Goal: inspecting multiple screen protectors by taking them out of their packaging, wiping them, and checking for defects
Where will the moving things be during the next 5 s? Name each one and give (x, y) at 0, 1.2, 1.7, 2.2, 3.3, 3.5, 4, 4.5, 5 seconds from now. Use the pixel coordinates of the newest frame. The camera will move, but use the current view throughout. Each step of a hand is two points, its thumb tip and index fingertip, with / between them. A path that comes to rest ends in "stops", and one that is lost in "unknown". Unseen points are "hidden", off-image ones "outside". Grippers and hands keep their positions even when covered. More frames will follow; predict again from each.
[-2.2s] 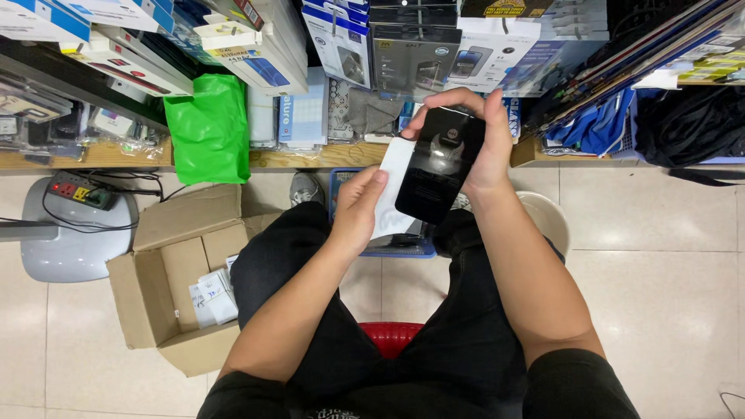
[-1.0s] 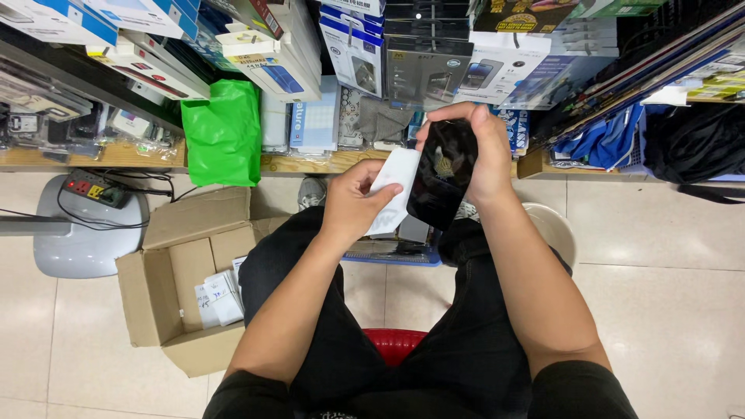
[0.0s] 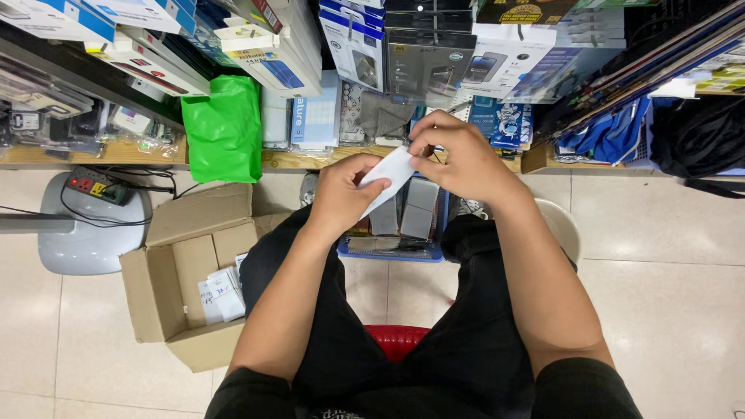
black glass screen protector: hidden (453, 202) (459, 198) (497, 138) (458, 149) (445, 159) (446, 161) (434, 161) (404, 165)
plain white paper sleeve: (388, 180) (397, 202) (377, 203) (394, 211) (429, 232) (421, 228) (421, 222) (417, 225) (396, 214)
left hand: (385, 181)/(385, 166) (402, 184)/(404, 172) (382, 165)/(384, 171) (396, 180)/(393, 185) (425, 201)/(414, 212) (418, 193)/(405, 205) (418, 200)/(415, 199) (410, 195)/(407, 194) (389, 177)/(387, 174)
right hand: (418, 157)/(412, 154) (416, 164)/(418, 163) (412, 177)/(413, 177) (564, 74)/(512, 56) (511, 78)/(456, 93) (490, 89)/(440, 104) (508, 99)/(437, 115) (474, 109)/(425, 109) (412, 154)/(387, 148)

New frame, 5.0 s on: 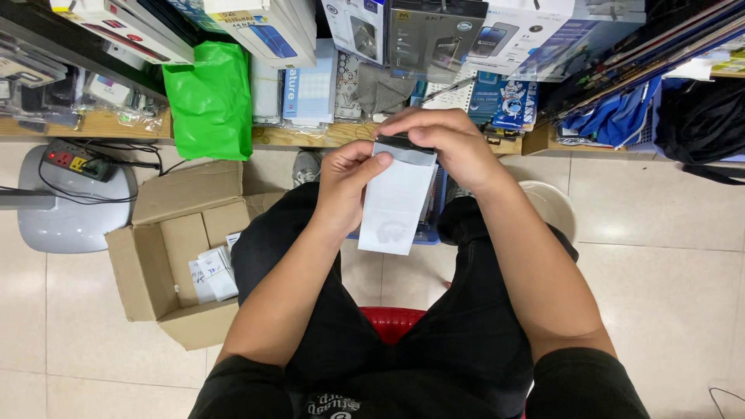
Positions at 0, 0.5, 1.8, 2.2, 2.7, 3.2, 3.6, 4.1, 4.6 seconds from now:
plain white paper sleeve: (396, 198) (372, 203) hidden hidden hidden hidden hidden hidden hidden
white paper sleeve with handwritten CNT 15pro: hidden hidden hidden hidden hidden (389, 179) (367, 129) (363, 128) (359, 141)
left hand: (389, 158)/(387, 155) (360, 124)/(359, 116) (340, 106)/(345, 101) (345, 107)/(349, 100) (357, 113)/(361, 109) (338, 111)/(341, 101) (353, 109)/(361, 101) (322, 103)/(393, 111) (320, 116)/(390, 122)
right hand: (416, 134)/(388, 126) (376, 156)/(365, 153) (385, 201)/(385, 208) (381, 193)/(382, 197) (388, 183)/(395, 183) (389, 181)/(392, 179) (366, 140)/(367, 131) (369, 178)/(369, 179) (374, 193)/(371, 186)

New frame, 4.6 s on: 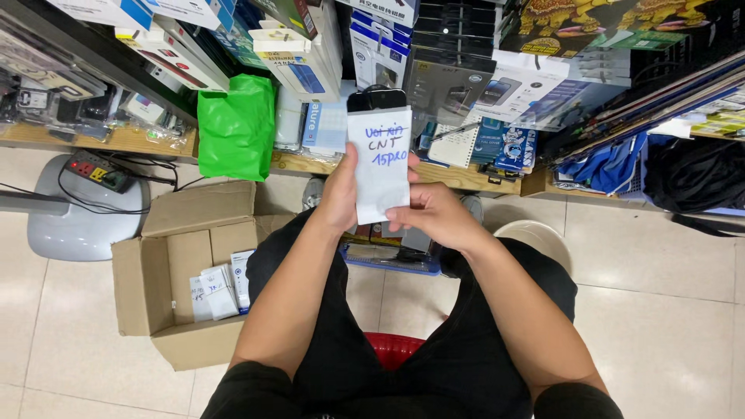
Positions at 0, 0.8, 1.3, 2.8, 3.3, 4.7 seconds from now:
white paper sleeve with handwritten CNT 15pro: (381, 164) (438, 235) (435, 234) (438, 233) (430, 219) (449, 201)
black glass screen protector: (377, 101) (462, 177) (469, 171) (460, 172) (452, 166) (487, 147)
left hand: (351, 140)/(409, 150) (413, 196)/(466, 231) (426, 231)/(463, 222) (437, 220)/(464, 217) (425, 216)/(451, 203) (430, 213)/(432, 209)
right hand: (390, 212)/(386, 206) (508, 191)/(451, 134) (518, 161)/(474, 134) (470, 148)/(477, 135) (456, 154)/(468, 138) (510, 121)/(519, 113)

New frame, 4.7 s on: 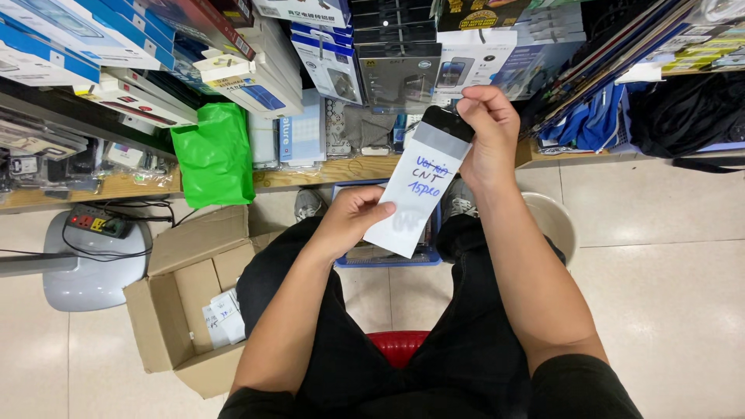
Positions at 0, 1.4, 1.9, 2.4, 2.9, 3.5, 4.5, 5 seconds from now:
white paper sleeve with handwritten CNT 15pro: (414, 194) (390, 231) (374, 228) (346, 192) (362, 222) (358, 241) (348, 215) (336, 218)
black glass screen protector: (442, 134) (418, 189) (385, 200) (363, 187) (361, 188) (353, 210) (343, 179) (325, 174)
left hand: (397, 209)/(400, 205) (385, 182)/(434, 189) (351, 178)/(412, 183) (348, 184)/(359, 157) (330, 180)/(373, 162) (324, 188)/(375, 190) (310, 165)/(352, 152) (292, 162)/(339, 147)
right hand: (458, 104)/(466, 94) (470, 105)/(419, 135) (447, 125)/(392, 127) (418, 128)/(387, 136) (406, 133)/(383, 143) (404, 137)/(383, 140) (363, 220)/(339, 167) (367, 243)/(337, 190)

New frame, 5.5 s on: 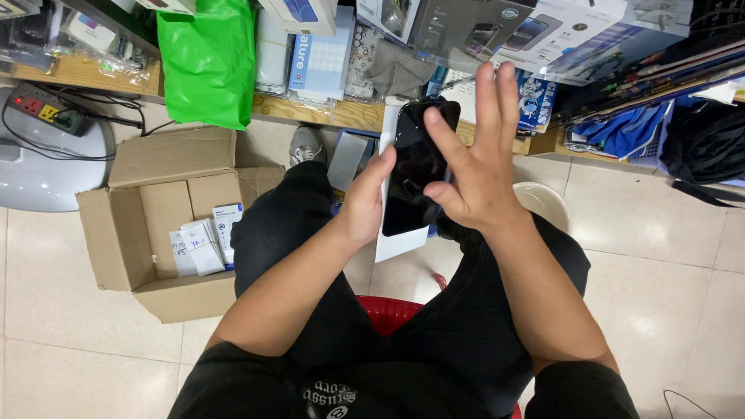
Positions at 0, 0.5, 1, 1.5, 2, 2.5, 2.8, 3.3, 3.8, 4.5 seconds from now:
white paper sleeve with handwritten CNT 15pro: (398, 198) (370, 184) (364, 183) (379, 189) (409, 207) (414, 205) (406, 200) (420, 189) (405, 199) (375, 174)
black glass screen protector: (418, 166) (375, 140) (358, 133) (387, 149) (424, 193) (432, 190) (426, 186) (435, 182) (411, 165) (370, 132)
left hand: (393, 148)/(436, 141) (335, 119)/(392, 108) (316, 104)/(362, 72) (349, 124)/(409, 119) (396, 175)/(445, 175) (406, 184)/(452, 138) (398, 180)/(443, 155) (416, 184)/(453, 141) (374, 138)/(433, 134) (331, 102)/(397, 98)
right hand: (435, 193)/(433, 114) (378, 262)/(350, 201) (398, 273)/(359, 211) (402, 293)/(358, 230) (458, 223)/(452, 136) (433, 233)/(422, 151) (458, 211)/(463, 121) (455, 211)/(453, 125) (456, 201)/(458, 110) (407, 245)/(378, 175)

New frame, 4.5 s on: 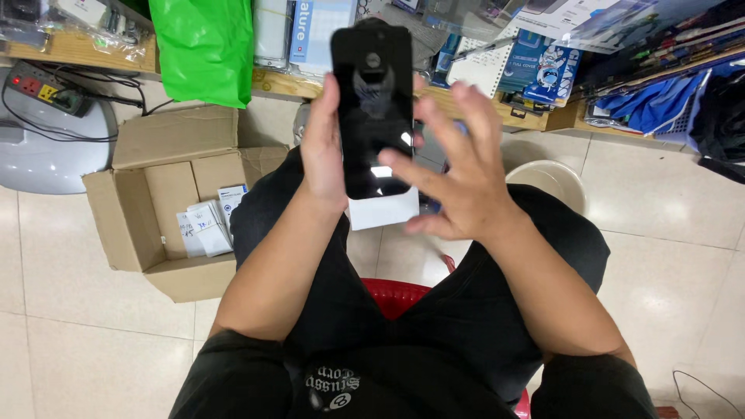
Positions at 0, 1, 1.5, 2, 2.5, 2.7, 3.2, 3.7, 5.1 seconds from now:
white paper sleeve with handwritten CNT 15pro: (380, 157) (365, 158) (362, 149) (407, 137) (395, 131) (388, 131) (401, 138) (404, 141) (409, 142)
black glass screen protector: (374, 111) (367, 103) (355, 101) (420, 121) (471, 103) (519, 88) (536, 123) (520, 121) (523, 130)
left hand: (330, 77)/(403, 71) (317, 70)/(399, 65) (298, 68)/(401, 70) (426, 120)/(410, 52) (372, 90)/(365, 29) (367, 86)/(347, 27) (397, 95)/(374, 43) (405, 100)/(383, 47) (416, 106)/(404, 65)
right hand: (414, 234)/(382, 158) (372, 250)/(339, 190) (421, 224)/(397, 143) (400, 160)/(471, 63) (483, 133)/(475, 48) (547, 117)/(497, 58) (626, 107)/(509, 41) (609, 102)/(474, 60) (606, 102)/(479, 76)

